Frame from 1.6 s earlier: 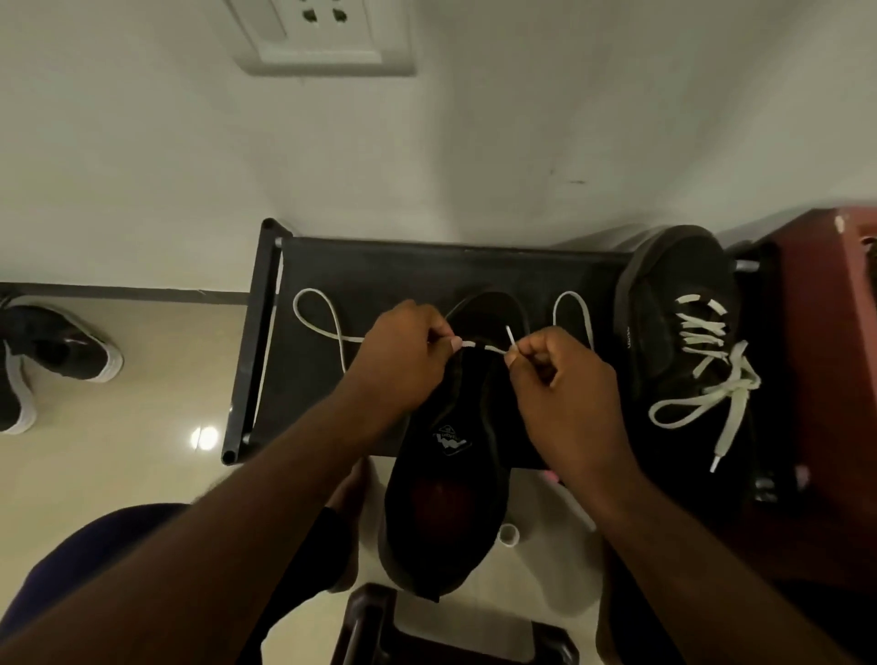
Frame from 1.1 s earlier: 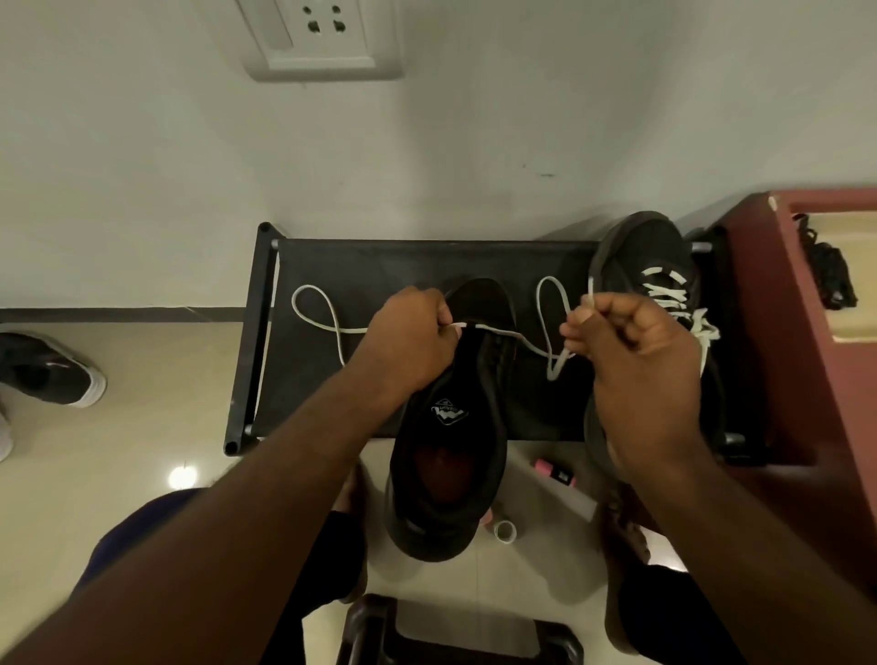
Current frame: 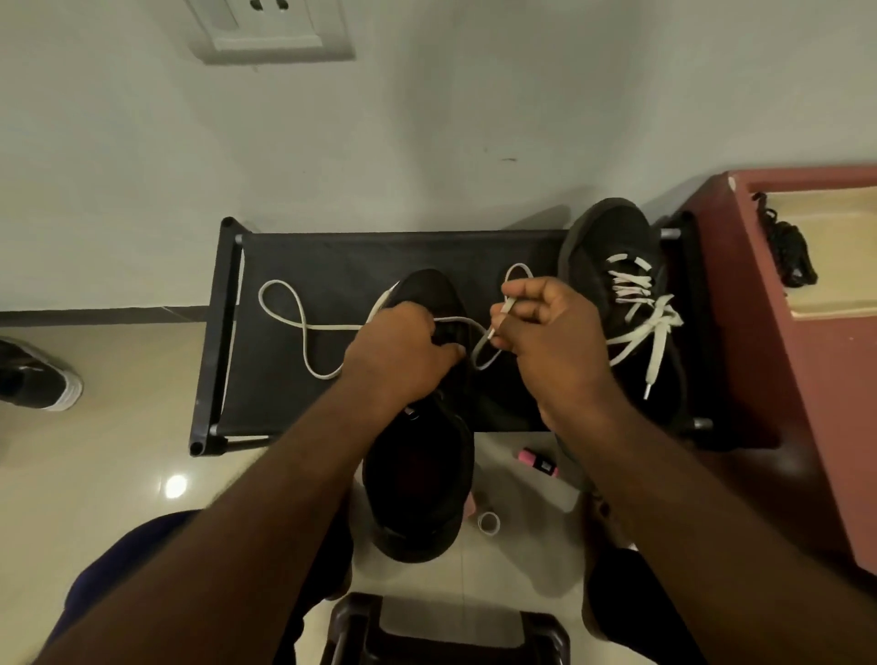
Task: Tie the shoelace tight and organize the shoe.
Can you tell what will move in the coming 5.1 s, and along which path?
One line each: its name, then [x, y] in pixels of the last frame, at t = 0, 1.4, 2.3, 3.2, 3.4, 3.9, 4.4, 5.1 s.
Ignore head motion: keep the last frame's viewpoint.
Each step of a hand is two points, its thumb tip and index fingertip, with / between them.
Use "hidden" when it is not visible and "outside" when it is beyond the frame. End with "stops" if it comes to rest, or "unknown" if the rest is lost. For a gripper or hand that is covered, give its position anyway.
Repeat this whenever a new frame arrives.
black sneaker: [419, 418] [424, 417] [428, 403] stops
white shoelace: [459, 321] [446, 319] [437, 310] [440, 309] [437, 309] [450, 305] [445, 293] [444, 295]
left hand: [462, 342]/[433, 353] [457, 336]/[463, 343] [445, 328]/[455, 332] [449, 321]/[460, 331] [447, 326]/[456, 336] [442, 315]/[453, 324] stops
right hand: [500, 312]/[502, 284] [464, 314]/[484, 277] [449, 327]/[445, 305] [468, 306]/[450, 314] [446, 323]/[450, 317] [465, 345]/[461, 325] [531, 258]/[543, 286] [471, 293]/[460, 308]

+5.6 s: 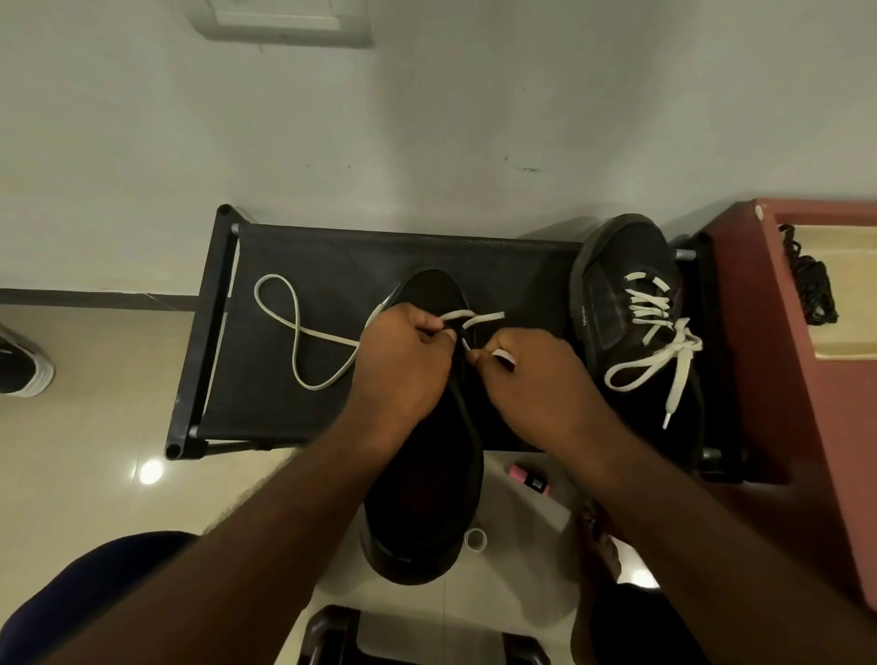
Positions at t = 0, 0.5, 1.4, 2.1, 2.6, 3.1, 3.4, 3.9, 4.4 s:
white shoelace: [462, 315] [458, 324] [414, 324] [414, 324] [399, 322] [395, 323] [464, 321] [428, 282] [384, 285]
left hand: [448, 326]/[447, 325] [445, 324]/[448, 303] [395, 316]/[390, 305] [386, 306]/[373, 319] [360, 298]/[366, 301] [343, 316]/[340, 326] [454, 317]/[456, 313] [391, 300]/[362, 286] [415, 339]/[380, 345]
right hand: [470, 349]/[480, 371] [494, 323]/[504, 335] [447, 350]/[456, 305] [441, 352]/[458, 305] [441, 353]/[462, 303] [449, 349]/[466, 299] [473, 317]/[456, 273] [545, 256]/[529, 274] [414, 301]/[410, 290]

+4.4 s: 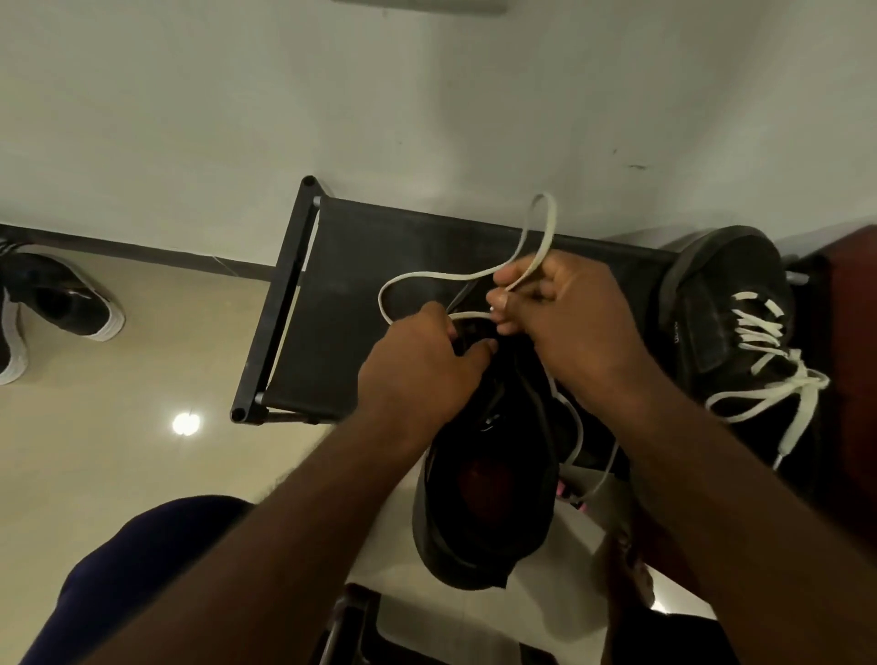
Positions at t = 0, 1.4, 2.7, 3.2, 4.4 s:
white shoelace: [480, 276] [442, 280] [452, 352] [514, 352] [539, 321]
left hand: [493, 336]/[453, 337] [467, 346]/[443, 339] [494, 338]/[477, 327] [492, 330]/[472, 299] [476, 335]/[470, 319]
right hand: [498, 296]/[497, 284] [464, 318]/[471, 314] [535, 252]/[515, 267] [543, 373]/[548, 381] [548, 212]/[522, 290]

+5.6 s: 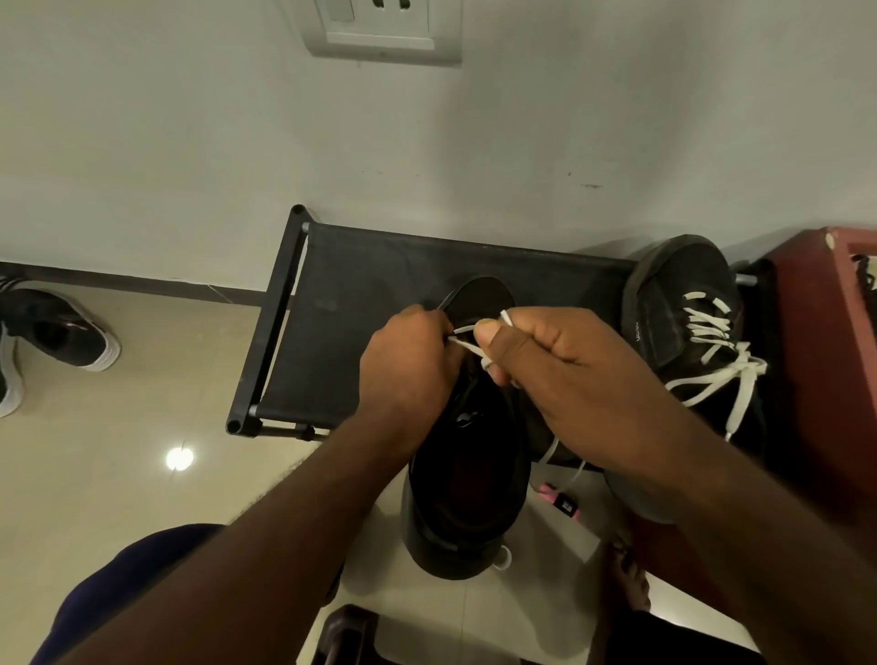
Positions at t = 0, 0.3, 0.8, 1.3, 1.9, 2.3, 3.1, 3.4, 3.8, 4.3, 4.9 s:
white shoelace: [473, 346] [505, 297] [496, 308] [516, 340] [529, 325] [530, 320] [527, 320] [523, 335] stops
left hand: [453, 332]/[446, 346] [447, 302]/[454, 317] [405, 251]/[403, 225] [516, 361]/[504, 342] [512, 361]/[527, 351] [509, 350]/[523, 351] [519, 354]/[519, 362] [518, 354]/[522, 359] [513, 357]/[521, 357] [515, 357]/[521, 357] [505, 360]/[517, 358]
right hand: [485, 318]/[496, 382] [588, 242]/[535, 277] [583, 259]/[549, 278] [551, 366]/[537, 372] [571, 321]/[541, 342] [547, 321]/[527, 341] [519, 345]/[531, 335] [521, 344]/[520, 339] stops

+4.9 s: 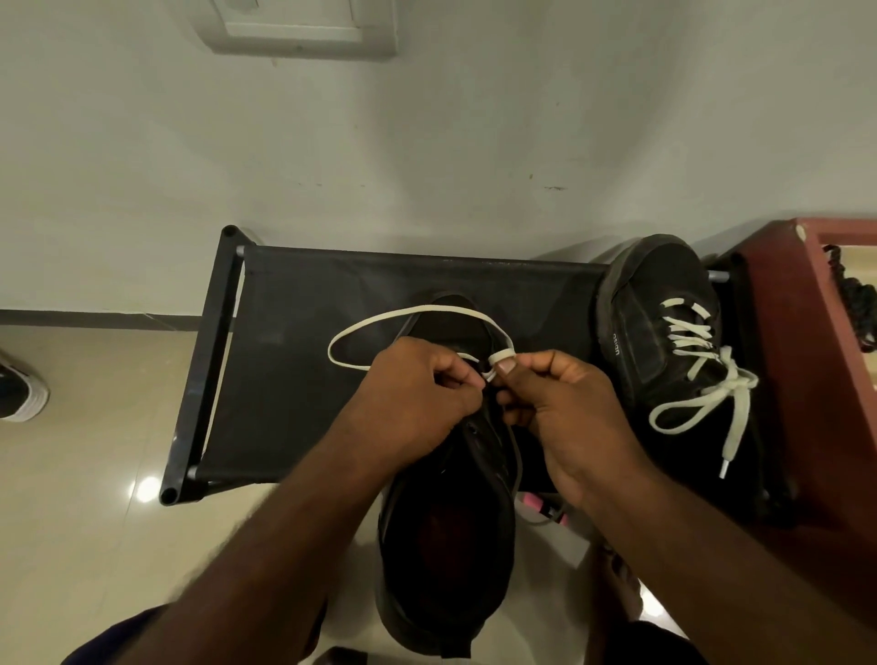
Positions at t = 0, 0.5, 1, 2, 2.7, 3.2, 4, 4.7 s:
white shoelace: [499, 355] [492, 358] [488, 362] [490, 356] [492, 367] [495, 368] [484, 359] [475, 364]
left hand: [479, 391]/[492, 388] [484, 390]/[492, 392] [491, 386]/[498, 382] [487, 386]/[496, 386] [501, 397]/[482, 402] [486, 391]/[477, 393] [469, 373]/[466, 396] [457, 363]/[458, 388]
right hand: [500, 365]/[497, 366] [492, 361]/[496, 367] [494, 365]/[485, 359] [488, 370]/[490, 356] [493, 377]/[498, 360] [492, 384]/[493, 372] [467, 396]/[489, 344] [420, 459]/[477, 398]

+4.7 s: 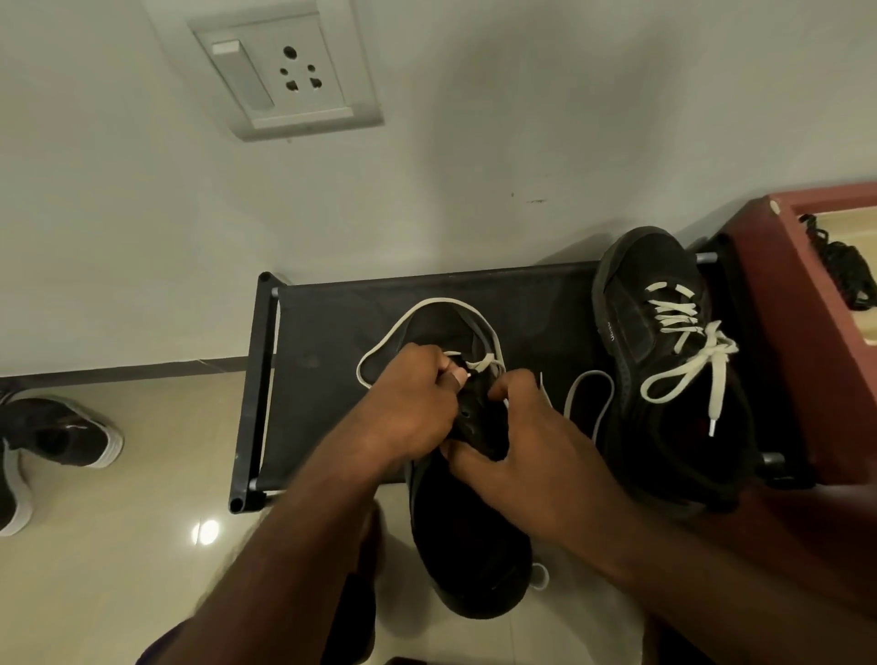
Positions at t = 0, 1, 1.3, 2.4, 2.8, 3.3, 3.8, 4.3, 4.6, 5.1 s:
black sneaker: [460, 463] [472, 451] [470, 449] [466, 448] [472, 450] [462, 449] stops
white shoelace: [480, 363] [486, 358] [487, 359] [479, 357] [459, 369] [460, 365] [463, 364] [452, 369] [460, 337] [462, 358]
left hand: [463, 363]/[467, 386] [464, 367]/[455, 375] [448, 378]/[448, 377] [464, 339]/[461, 361] [404, 275]/[377, 316] [460, 368]/[449, 386] [469, 369]/[464, 398] [382, 315]/[363, 289] [464, 352]/[476, 323] [414, 319]/[435, 330]
right hand: [437, 445]/[482, 391] [484, 425]/[486, 380] [485, 420]/[487, 376] [491, 427]/[488, 384] [487, 427]/[486, 378] [484, 352]/[464, 372] [484, 355]/[485, 364] [515, 283]/[501, 285] [465, 346]/[457, 381] [591, 234]/[573, 235]

